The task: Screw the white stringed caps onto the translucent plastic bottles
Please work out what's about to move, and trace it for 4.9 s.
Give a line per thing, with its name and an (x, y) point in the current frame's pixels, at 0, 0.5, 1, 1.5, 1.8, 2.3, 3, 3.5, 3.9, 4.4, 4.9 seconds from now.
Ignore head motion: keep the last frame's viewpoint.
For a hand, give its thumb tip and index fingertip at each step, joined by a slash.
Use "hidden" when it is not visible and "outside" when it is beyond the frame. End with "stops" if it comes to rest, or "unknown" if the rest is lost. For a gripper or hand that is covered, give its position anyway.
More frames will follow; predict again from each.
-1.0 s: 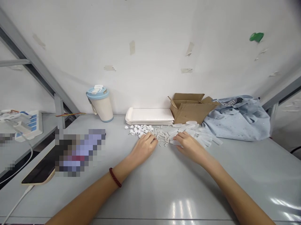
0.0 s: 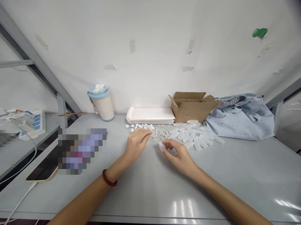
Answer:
translucent plastic bottle: (162, 148) (160, 151) (160, 151) (161, 150) (162, 152) (160, 152) (153, 151) (126, 150) (122, 152) (120, 151) (119, 152)
white stringed cap: (152, 133) (156, 144) (158, 146) (158, 146) (159, 148) (158, 147) (154, 142) (129, 143) hidden hidden hidden
left hand: (151, 135)/(154, 135) (154, 146)/(159, 145) (158, 145)/(158, 147) (159, 148)/(158, 147) (160, 149)/(160, 148) (158, 149)/(158, 145) (152, 156)/(157, 144) (125, 156)/(131, 146) (118, 157)/(128, 149) (115, 159)/(126, 150) (113, 160)/(125, 149)
right hand: (164, 150)/(162, 145) (161, 153)/(159, 141) (163, 155)/(159, 145) (163, 154)/(160, 147) (163, 156)/(160, 147) (161, 154)/(161, 149) (161, 151)/(161, 151) (163, 148)/(163, 150) stops

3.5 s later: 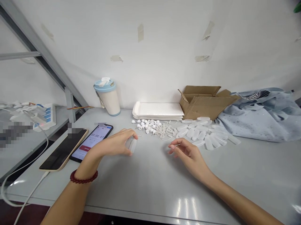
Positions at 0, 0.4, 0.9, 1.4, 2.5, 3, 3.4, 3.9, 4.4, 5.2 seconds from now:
translucent plastic bottle: (133, 146) (129, 147) (126, 146) (125, 147) (129, 151) stops
translucent plastic bottle: hidden hidden hidden hidden hidden hidden hidden (182, 133) (182, 133) (174, 142)
white stringed cap: (135, 138) hidden hidden hidden (132, 144) stops
white stringed cap: hidden hidden hidden hidden hidden hidden hidden hidden (161, 134) (167, 139)
left hand: (131, 151)/(137, 141) (124, 151)/(134, 144) (121, 153)/(132, 145) (119, 154)/(131, 144) (126, 163)/(133, 146) (136, 145)/(133, 141) (163, 140)/(165, 140) (180, 133)/(180, 135) (161, 136)/(161, 134) (167, 138)/(167, 140)
right hand: (172, 145)/(171, 147) (171, 146)/(170, 148) (171, 146)/(171, 148) (172, 145)/(171, 148) (172, 147)/(171, 151) (173, 145)/(172, 149) (187, 137)/(182, 136) (189, 135)/(180, 132) (189, 135)/(179, 132) (177, 147)/(179, 149)

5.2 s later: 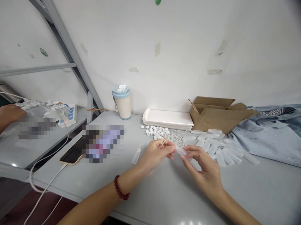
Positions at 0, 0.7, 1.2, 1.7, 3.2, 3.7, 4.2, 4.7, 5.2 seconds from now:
translucent plastic bottle: (182, 152) (181, 154) (184, 159) (181, 155) (141, 158) stops
white stringed cap: (175, 148) (176, 149) (178, 154) (179, 149) (143, 150) stops
left hand: (176, 147)/(175, 149) (176, 148)/(177, 150) (178, 153)/(179, 157) (178, 154)/(179, 154) (139, 165)/(147, 154) (137, 169)/(146, 151) (138, 167)/(147, 152) (138, 165)/(145, 151) (151, 135)/(154, 135)
right hand: (185, 157)/(187, 160) (183, 158)/(183, 157) (181, 160)/(177, 152) (181, 152)/(176, 150) (176, 153)/(173, 154) (174, 153)/(172, 154) (176, 154)/(171, 155) (175, 154)/(172, 155) (185, 149)/(183, 152)

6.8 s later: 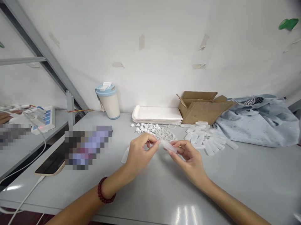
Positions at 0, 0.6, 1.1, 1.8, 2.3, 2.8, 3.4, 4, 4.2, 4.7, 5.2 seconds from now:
translucent plastic bottle: (168, 146) (169, 147) (171, 148) (170, 149) (154, 144) (137, 159) (138, 160) hidden hidden hidden hidden
white stringed cap: (160, 141) (164, 141) (168, 142) (169, 142) (154, 135) (140, 150) (139, 151) hidden hidden hidden hidden
white stringed cap: hidden hidden hidden hidden hidden hidden hidden hidden (171, 138) (157, 139) (158, 141)
left hand: (157, 142)/(158, 145) (161, 145)/(165, 143) (162, 149)/(171, 145) (169, 157)/(172, 143) (154, 151)/(156, 136) (134, 164)/(142, 152) (134, 166)/(143, 151) (169, 143)/(168, 146) (170, 143)/(170, 148) (157, 140)/(159, 141) (155, 141)/(158, 144)
right hand: (171, 152)/(176, 150) (169, 154)/(170, 144) (169, 155)/(168, 139) (170, 151)/(167, 141) (175, 144)/(171, 140) (176, 141)/(174, 141) (182, 137)/(179, 138) (188, 135)/(182, 134) (190, 135)/(182, 133) (190, 140)/(185, 134) (187, 139)/(189, 136)

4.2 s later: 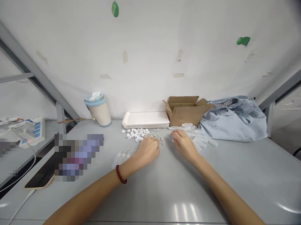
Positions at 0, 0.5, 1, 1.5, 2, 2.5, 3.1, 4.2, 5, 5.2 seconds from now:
translucent plastic bottle: hidden hidden (174, 139) (173, 139) (160, 142) (153, 151) (156, 149) (156, 152) (156, 153) (153, 156)
white stringed cap: (158, 141) (144, 144) (145, 145) (144, 143) (146, 144) (150, 147) (154, 144) (156, 145) (155, 146) (152, 149)
left hand: (157, 146)/(157, 151) (143, 144)/(146, 146) (142, 146)/(145, 148) (141, 145)/(145, 146) (142, 146)/(146, 147) (148, 150)/(152, 150) (152, 154)/(158, 146) unknown
right hand: (175, 138)/(168, 136) (176, 142)/(172, 136) (174, 141)/(175, 138) (172, 141)/(172, 138) (164, 145)/(164, 144) (155, 155)/(155, 149) (157, 151)/(156, 143) (156, 151)/(156, 146) (155, 152)/(155, 147) (152, 155)/(153, 149)

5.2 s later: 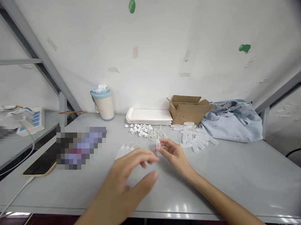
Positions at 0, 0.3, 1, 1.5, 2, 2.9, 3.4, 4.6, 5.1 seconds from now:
translucent plastic bottle: (131, 151) (131, 151) (131, 151) (131, 151) (131, 151) (127, 153) (130, 151) (130, 157) hidden
translucent plastic bottle: (158, 148) (154, 153) (136, 154) stops
white stringed cap: (158, 142) (153, 145) (138, 147) (136, 149) (137, 147) (136, 148) (136, 146) hidden hidden
right hand: (158, 148)/(157, 143) (154, 151)/(153, 146) (150, 161)/(146, 161) (151, 158)/(148, 158) (150, 159)/(148, 157) (132, 168)/(131, 147) (133, 161)/(131, 146) (180, 139)/(177, 136) (190, 149)/(181, 145)

